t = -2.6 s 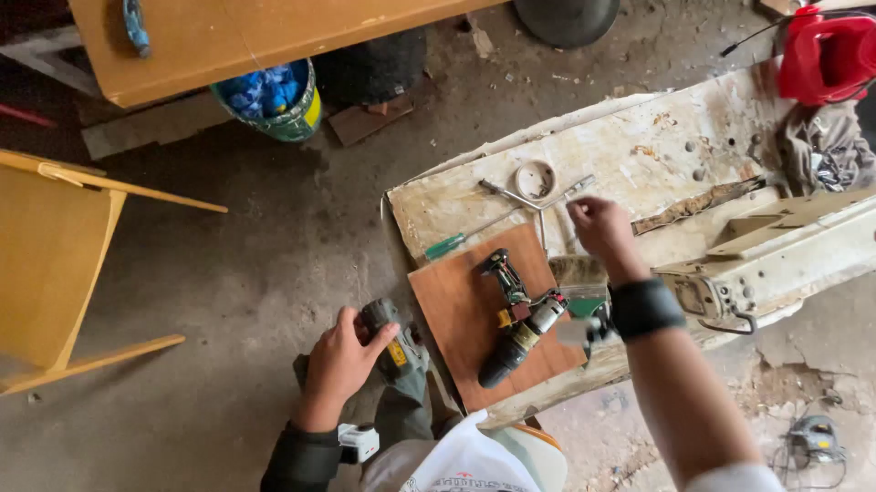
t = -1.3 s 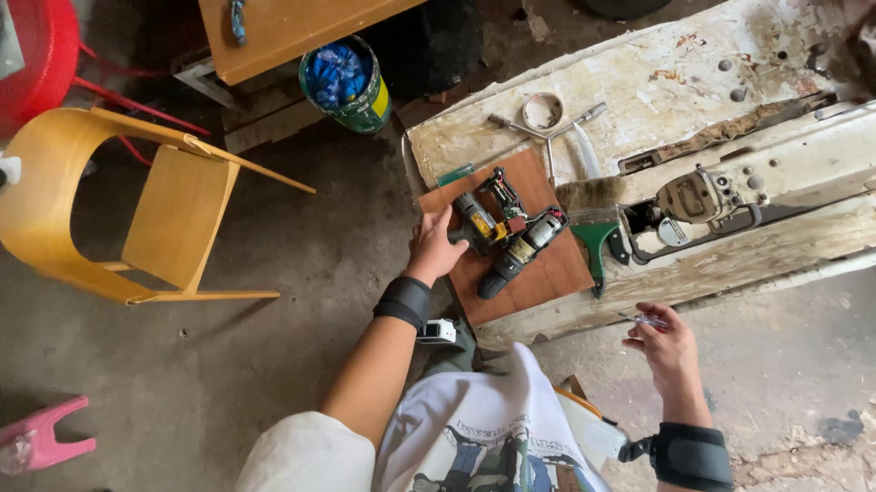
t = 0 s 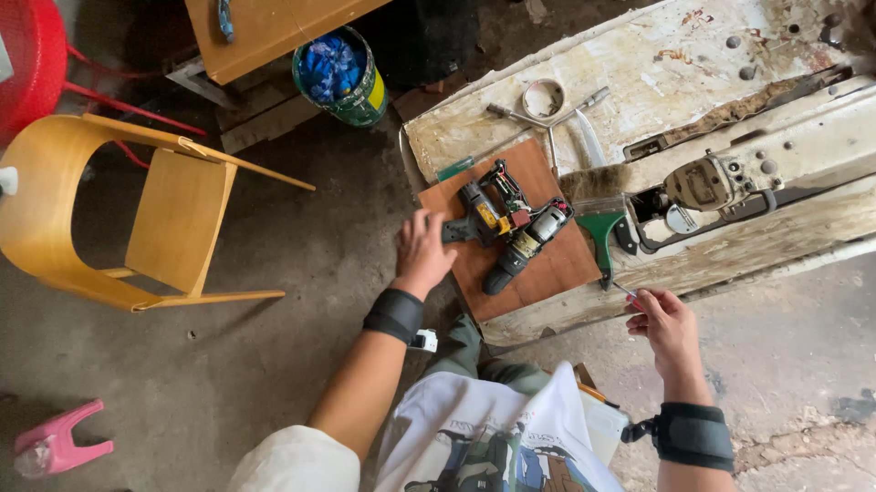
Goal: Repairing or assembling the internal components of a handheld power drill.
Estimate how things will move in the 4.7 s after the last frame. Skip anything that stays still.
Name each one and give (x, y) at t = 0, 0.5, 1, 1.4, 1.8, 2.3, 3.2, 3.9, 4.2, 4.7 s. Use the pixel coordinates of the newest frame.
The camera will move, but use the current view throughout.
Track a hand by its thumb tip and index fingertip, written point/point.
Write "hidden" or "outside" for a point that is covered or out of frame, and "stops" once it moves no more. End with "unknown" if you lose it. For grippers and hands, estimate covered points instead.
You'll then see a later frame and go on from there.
grey drill housing half with yellow label: (476, 217) (459, 224) (439, 139) (469, 117) (461, 125) stops
small red-handled screwdriver: (634, 295) (644, 308) (648, 309) (641, 327) (624, 299) (630, 304) (674, 329) stops
left hand: (452, 252)/(442, 215) (446, 254)/(438, 228) (431, 162)/(419, 140) (464, 132)/(460, 116) (487, 210)/(476, 208) (504, 231)/(499, 214) (516, 211)/(521, 204) (524, 211)/(525, 203) (521, 206)/(516, 202) (519, 208)/(515, 203)
right hand: (643, 293)/(635, 294) (653, 302)/(644, 303) (660, 305)/(652, 306) (653, 325)/(644, 326) (638, 303)/(630, 304) (643, 305)/(636, 303) (682, 327)/(672, 325) (685, 332)/(675, 330) stops

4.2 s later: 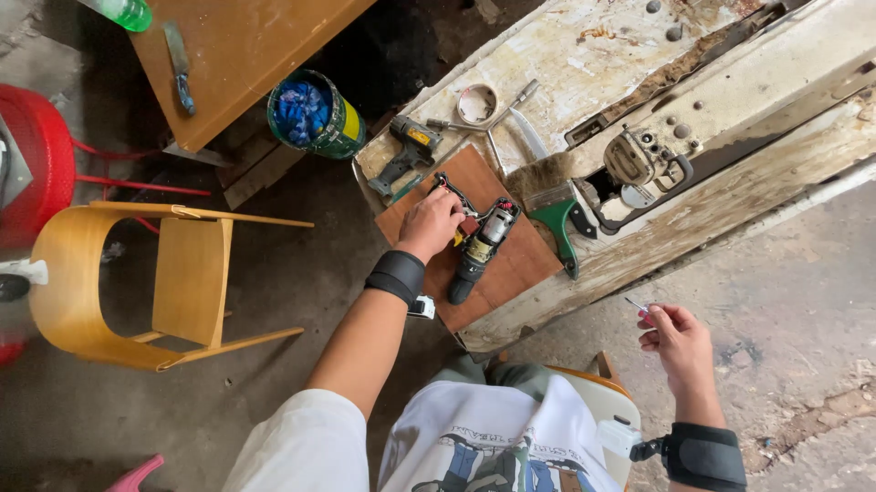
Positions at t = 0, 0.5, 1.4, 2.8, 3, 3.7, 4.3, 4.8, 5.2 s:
small red-handled screwdriver: (643, 312) (641, 312) (632, 310) (490, 243) (425, 243) (408, 174) (393, 182) stops
left hand: (461, 214)/(456, 210) (459, 216)/(455, 212) (444, 208)/(447, 204) (392, 256)/(390, 234) (409, 249)/(415, 234) (400, 173)/(400, 176) (437, 235)/(420, 204) (499, 262)/(465, 205) (473, 274)/(468, 225)
right hand: (655, 309)/(649, 310) (652, 309)/(645, 310) (645, 310)/(638, 310) (484, 251)/(487, 235) (421, 249)/(420, 232) (587, 310)/(596, 300) (597, 306)/(604, 296) (596, 294)/(603, 284) (633, 305)/(639, 294)

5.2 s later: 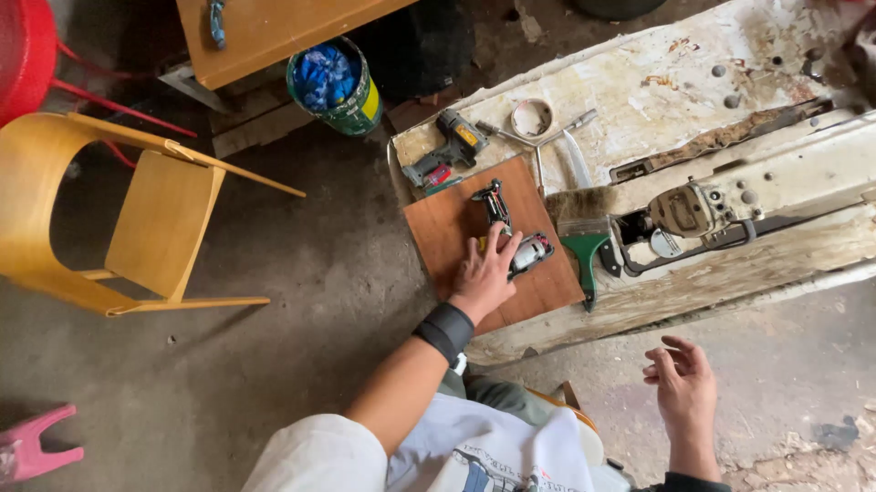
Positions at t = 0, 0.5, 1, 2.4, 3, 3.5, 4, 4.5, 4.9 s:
opened cordless drill with exposed motor: (516, 256) (489, 275) (489, 260) (493, 257) (499, 264) (508, 264) (497, 252) (505, 250) (497, 271)
yellow trigger switch and wiring assembly: (489, 238) (495, 246) (505, 240) (509, 229) (513, 230) (526, 229) stops
left hand: (507, 286)/(518, 236) (472, 273)/(512, 267) (494, 271)/(505, 223) (508, 231)/(500, 218) (517, 237)/(508, 226) (525, 240)/(519, 219) (508, 240)/(503, 228) (507, 232)/(506, 221) (502, 240)/(494, 230)
right hand: (660, 350)/(664, 340) (634, 333)/(638, 324) (625, 329)/(627, 322) (556, 267)/(559, 258) (520, 247)/(517, 236) (535, 266)/(524, 246) (520, 257)/(520, 240) (527, 242)/(525, 233) (530, 248)/(535, 246)

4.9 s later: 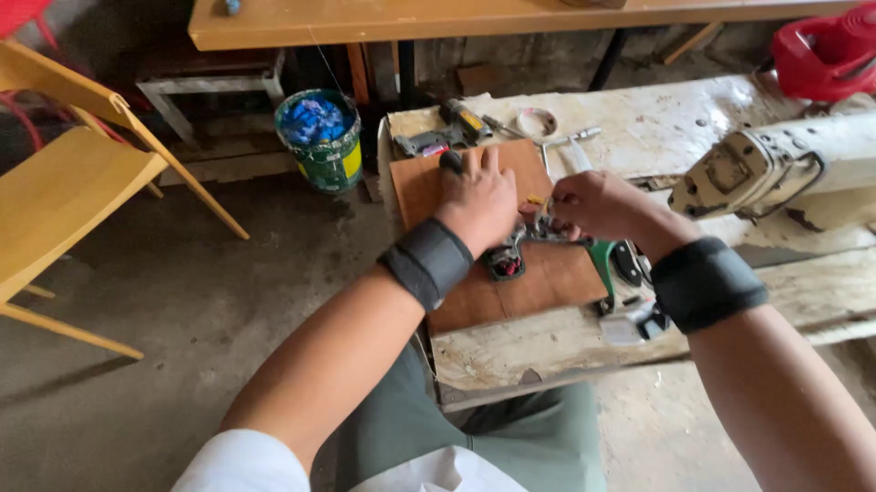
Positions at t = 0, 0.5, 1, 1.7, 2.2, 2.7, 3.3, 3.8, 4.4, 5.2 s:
opened cordless drill with exposed motor: (500, 246) (489, 198) (495, 204) (495, 178) (505, 186) (506, 178) (507, 180) (500, 181) (503, 191) (504, 208)
yellow trigger switch and wiring assembly: (535, 208) (539, 213) (553, 205) (543, 221) (539, 227) (543, 225) (533, 207) (544, 203) (541, 200) (550, 193)
left hand: (516, 189)/(504, 181) (508, 223)/(523, 207) (530, 213)/(531, 200) (500, 244)/(515, 213) (497, 228)/(506, 211) (519, 212)/(512, 207) (513, 223)/(504, 209) (505, 211)/(504, 226) (523, 218)/(526, 200) (545, 215)/(550, 175)
right hand: (550, 206)/(553, 212) (552, 215)/(561, 219) (542, 227)/(538, 195) (542, 233)/(535, 207) (541, 252)/(528, 217) (533, 250)/(527, 203) (533, 239)/(542, 206) (537, 237)/(548, 190) (539, 211)/(553, 182) (571, 193)/(569, 179)

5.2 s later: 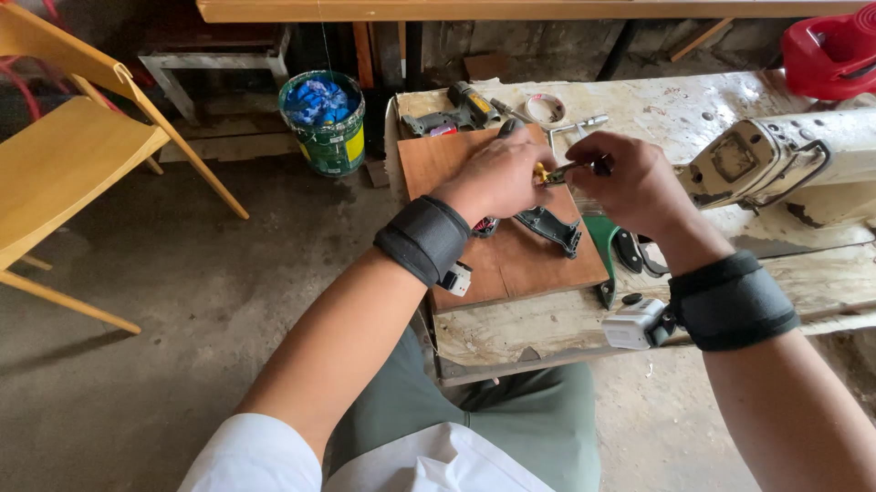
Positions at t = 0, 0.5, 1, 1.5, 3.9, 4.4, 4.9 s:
opened cordless drill with exposed motor: (504, 189) (504, 187) (510, 190) (505, 163) hidden (489, 186) (490, 206)
yellow trigger switch and wiring assembly: (550, 174) (560, 158) (565, 163) (568, 164) hidden (538, 207) (542, 196)
left hand: (544, 196)/(550, 157) (551, 174)/(550, 164) (569, 182)/(552, 164) (568, 180)/(563, 165) unknown
right hand: (570, 173)/(569, 160) (573, 162)/(586, 126) (589, 168)/(585, 143) (602, 158)/(600, 151) (536, 233)/(526, 207) (550, 221)/(552, 207) (537, 213)/(554, 166)

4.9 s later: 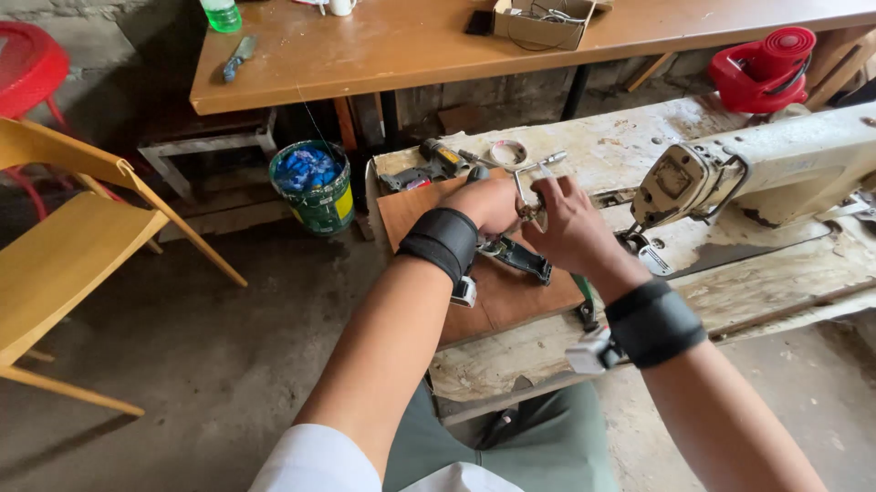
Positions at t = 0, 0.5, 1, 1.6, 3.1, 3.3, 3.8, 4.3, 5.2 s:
opened cordless drill with exposed motor: (483, 225) (456, 237) (466, 184) (473, 206) (468, 210) (467, 209) (462, 215) (469, 209) (479, 189)
yellow trigger switch and wiring assembly: (528, 210) (511, 219) (501, 222) (515, 205) (517, 220) (517, 221) (529, 212) (490, 222) (537, 217)
left hand: (511, 222)/(511, 220) (497, 230)/(502, 224) (480, 218)/(481, 213) (510, 226)/(507, 224) (506, 232)/(506, 220) (505, 230)/(506, 216) (519, 276)/(536, 218) (522, 327)/(537, 243) (521, 221)/(515, 211)
right hand: (526, 224)/(535, 184) (462, 314)/(485, 226) (496, 263)/(521, 216) (518, 222)/(529, 190) (524, 221)/(537, 212) (530, 224)/(537, 214) (536, 196)/(535, 202) (506, 200)/(510, 222) (544, 199)/(544, 216)

